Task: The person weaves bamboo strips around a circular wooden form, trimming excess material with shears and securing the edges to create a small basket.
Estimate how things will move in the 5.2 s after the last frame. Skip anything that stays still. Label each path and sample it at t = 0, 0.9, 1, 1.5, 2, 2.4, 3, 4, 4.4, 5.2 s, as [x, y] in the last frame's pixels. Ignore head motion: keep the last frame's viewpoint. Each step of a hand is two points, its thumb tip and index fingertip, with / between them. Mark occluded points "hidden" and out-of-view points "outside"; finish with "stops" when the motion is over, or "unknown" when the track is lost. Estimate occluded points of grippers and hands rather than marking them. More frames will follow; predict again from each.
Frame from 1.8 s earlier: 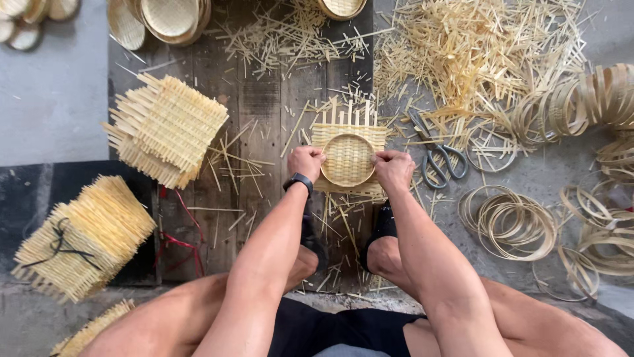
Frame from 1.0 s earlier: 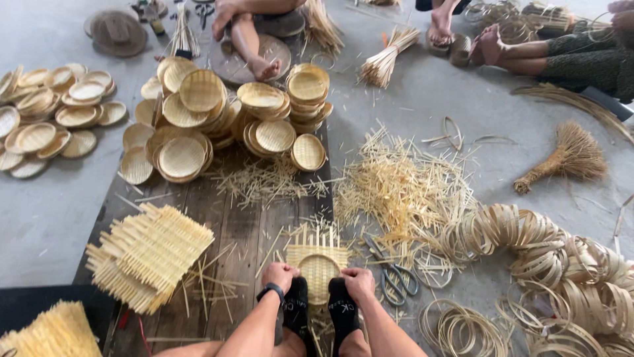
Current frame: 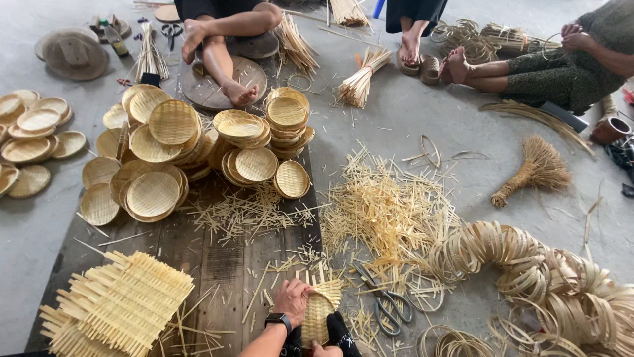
woven bamboo mat for a basket: [317, 311] [315, 322] [315, 324] [321, 325] [321, 329] [334, 330] [333, 303] [326, 299] stops
thin bamboo hoop: [316, 317] [312, 326] [310, 329] [311, 330] [309, 328] [314, 324] [317, 328] [320, 327] [317, 328] [316, 332]
large metal shears: [382, 297] [382, 297] [382, 297] [382, 297] [382, 297] [382, 297] [386, 332] [365, 331] stops
round wooden form with block handle: hidden hidden hidden hidden hidden [308, 316] [316, 325] [321, 325] [319, 328] [319, 333]
left hand: [313, 288]/[310, 289] [308, 296]/[305, 300] [308, 298]/[303, 301] [290, 302]/[285, 304] [301, 314]/[289, 310] [311, 340]/[313, 328] [329, 337]/[316, 311] [338, 332]/[318, 313] [334, 341]/[326, 316] [331, 348]/[322, 318]
right hand: [312, 326]/[311, 344] [322, 302]/[328, 310] [321, 301]/[327, 307] [299, 293]/[309, 296] [352, 290]/[348, 281] [432, 318]/[431, 317] outside/[402, 347] [376, 342]/[380, 331] [371, 334]/[382, 328] [373, 332]/[379, 331]

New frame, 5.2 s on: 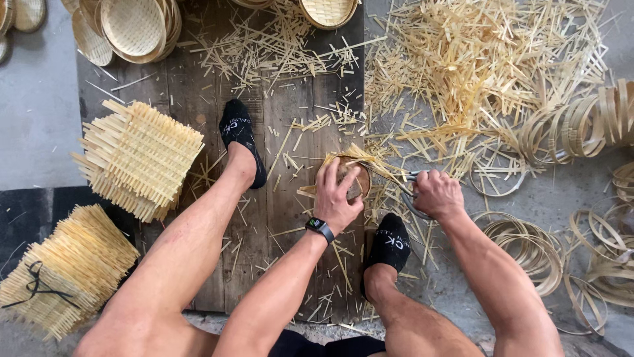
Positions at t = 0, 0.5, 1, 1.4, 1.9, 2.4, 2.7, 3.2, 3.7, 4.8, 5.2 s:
woven bamboo mat for a basket: [349, 175] [349, 171] [349, 172] [347, 174] [351, 176] [352, 181] [350, 184] [350, 185] [349, 184] [355, 199] [354, 195]
thin bamboo hoop: [345, 180] [348, 178] [348, 177] [348, 178] [351, 181] [350, 186] [349, 186] [350, 186] [349, 185] [355, 199] [354, 193]
large metal shears: [406, 180] [403, 180] [403, 180] [413, 175] [403, 187] [410, 187] [400, 183] [395, 180] [395, 182] [443, 176] [443, 176]
round wooden form with block handle: [348, 181] [349, 179] [350, 178] [349, 178] [351, 183] [350, 187] [349, 187] [350, 185] [349, 185] [353, 201] [354, 186]
left hand: [359, 198]/[355, 168] [364, 198]/[354, 166] [352, 195]/[351, 165] [350, 194]/[348, 164] [349, 200]/[354, 169] [356, 204]/[362, 183] [352, 209]/[363, 189] [354, 202]/[356, 165] [347, 197]/[347, 168] [345, 173]/[345, 169] [332, 174]/[339, 172]
right hand: [418, 185]/[427, 184] [416, 191]/[426, 180] [417, 190]/[425, 187] [426, 191]/[437, 194] [409, 195]/[430, 190] [418, 192]/[431, 188] [418, 189]/[424, 181] [406, 194]/[426, 186] [404, 198]/[423, 188] [374, 187]/[377, 189] [377, 193]/[373, 195]

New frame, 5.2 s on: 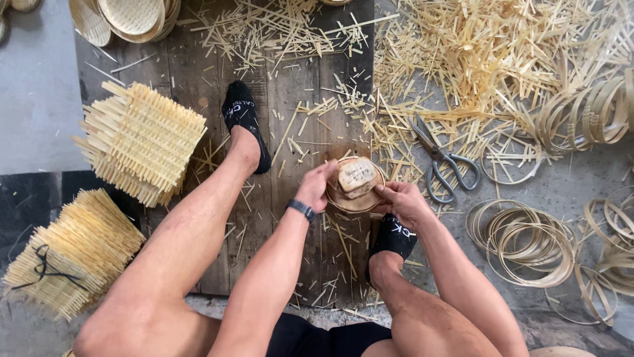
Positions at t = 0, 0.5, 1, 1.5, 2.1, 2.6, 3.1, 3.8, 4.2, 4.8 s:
woven bamboo mat for a basket: [355, 188] [351, 189] [360, 185] [324, 193] outside outside stops
thin bamboo hoop: [355, 186] [351, 187] [361, 183] [324, 192] outside outside outside hidden hidden hidden
round wooden form with block handle: [356, 180] [352, 185] [368, 195] [388, 199] [376, 196] [355, 181] [359, 176] hidden hidden hidden
woven bamboo mat for a basket: [155, 132] [155, 132] [155, 132] [155, 132] [155, 132] [155, 132] [151, 142] [360, 188] [354, 181] [359, 185]
left hand: [333, 168]/[340, 166] [330, 189]/[340, 190] [351, 184]/[358, 171] [318, 151]/[320, 151] [353, 153]/[352, 156] [299, 160]/[295, 145] [178, 151]/[166, 140] [353, 221]/[353, 208] [329, 184]/[325, 177] [306, 169]/[284, 156]
right hand: [379, 186]/[375, 189] [374, 191]/[376, 196] [358, 210]/[374, 193] [391, 209]/[390, 196] [381, 207]/[381, 194] [377, 189]/[371, 182] [387, 195]/[380, 195] [381, 191]/[383, 186] [376, 187]/[383, 186] [498, 194]/[506, 187]

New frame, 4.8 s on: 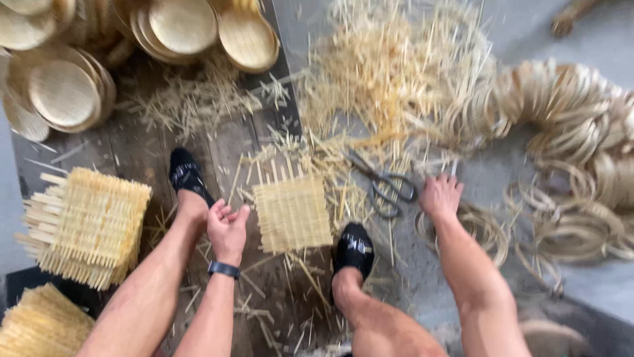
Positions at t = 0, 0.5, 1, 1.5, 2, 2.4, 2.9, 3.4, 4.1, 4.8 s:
thin bamboo hoop: hidden hidden [311, 274] [306, 277] [278, 225] [282, 226] [295, 203] [301, 200] [303, 200] [303, 206]
left hand: [248, 207]/[226, 200] [291, 174]/[291, 184] [251, 190]/[275, 220] [227, 191]/[250, 236] [226, 194]/[237, 208] [244, 192]/[240, 212] [263, 196]/[264, 195] [276, 199]/[274, 198] stops
right hand: [423, 190]/[428, 182] [331, 248]/[330, 237] [274, 235]/[281, 226] [262, 227]/[265, 223] [306, 176]/[294, 193] [299, 182]/[313, 207] [316, 192]/[320, 190] [323, 191]/[328, 186] [323, 191]/[328, 187] [323, 197]/[328, 192]

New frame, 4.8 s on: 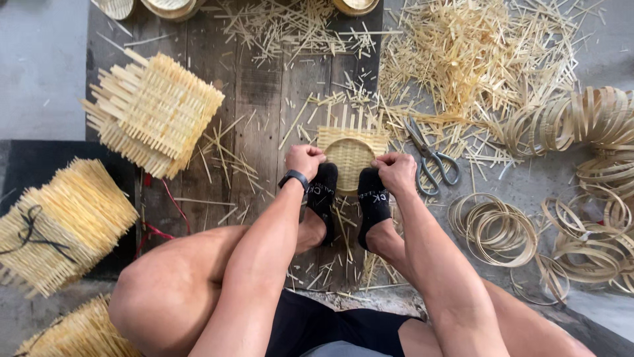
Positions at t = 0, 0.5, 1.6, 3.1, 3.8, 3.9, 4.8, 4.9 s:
large metal shears: [428, 156] [428, 156] [428, 156] [428, 156] [425, 161] [426, 164] [412, 162] [412, 160]
woven bamboo mat for a basket: [351, 159] [362, 155] [358, 156] [344, 144] [360, 160] [363, 158] [367, 151] [368, 152]
thin bamboo hoop: [350, 165] [358, 160] [357, 155] [347, 147] [364, 159] [367, 155] stops
left hand: [324, 156]/[320, 153] [361, 141]/[363, 130] [359, 126]/[358, 125] [342, 136]/[334, 127] [365, 181]/[369, 138] [372, 178]/[376, 135] [377, 169]/[379, 134] [377, 170]/[381, 134]
right hand: [375, 162]/[379, 159] [347, 177]/[344, 189] [367, 166]/[363, 177] [448, 120]/[447, 116] [427, 188]/[443, 168] [426, 190]/[441, 172] [420, 174]/[431, 171] [413, 170]/[431, 164]

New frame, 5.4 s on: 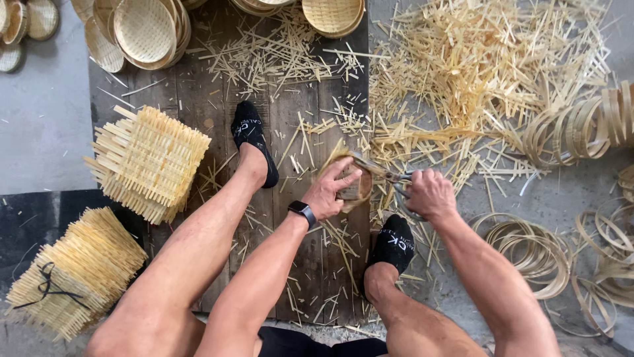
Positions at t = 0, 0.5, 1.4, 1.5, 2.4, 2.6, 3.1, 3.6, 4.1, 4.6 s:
large metal shears: [392, 178] [399, 180] [405, 181] [404, 182] [401, 181] [400, 183] [405, 185] [420, 181] [440, 168] [440, 168]
round wooden form with block handle: [350, 182] [347, 181] [346, 179] [347, 178] [345, 181] [349, 181] [348, 184] [349, 189] [353, 202] [350, 184]
woven bamboo mat for a basket: [348, 178] [347, 177] [348, 177] [349, 176] [347, 177] [349, 180] [349, 183] [348, 188] [354, 195] [348, 191]
thin bamboo hoop: [347, 181] [346, 180] [345, 178] [346, 177] [345, 180] [347, 182] [348, 184] [348, 188] [354, 197] [348, 188]
left hand: [347, 202]/[363, 172] [347, 197]/[356, 171] [348, 203]/[349, 178] [361, 201]/[344, 165] [354, 195]/[355, 173] [350, 196]/[350, 173] [337, 197]/[345, 172] [333, 197]/[348, 173] [346, 181]/[347, 175] [328, 177]/[332, 174]
right hand: [407, 190]/[423, 181] [416, 193]/[425, 184] [419, 187]/[426, 183] [414, 190]/[426, 182] [409, 193]/[432, 182] [407, 192]/[425, 185] [416, 194]/[432, 189] [419, 189]/[434, 191] [373, 194]/[374, 188] [371, 202]/[369, 202]

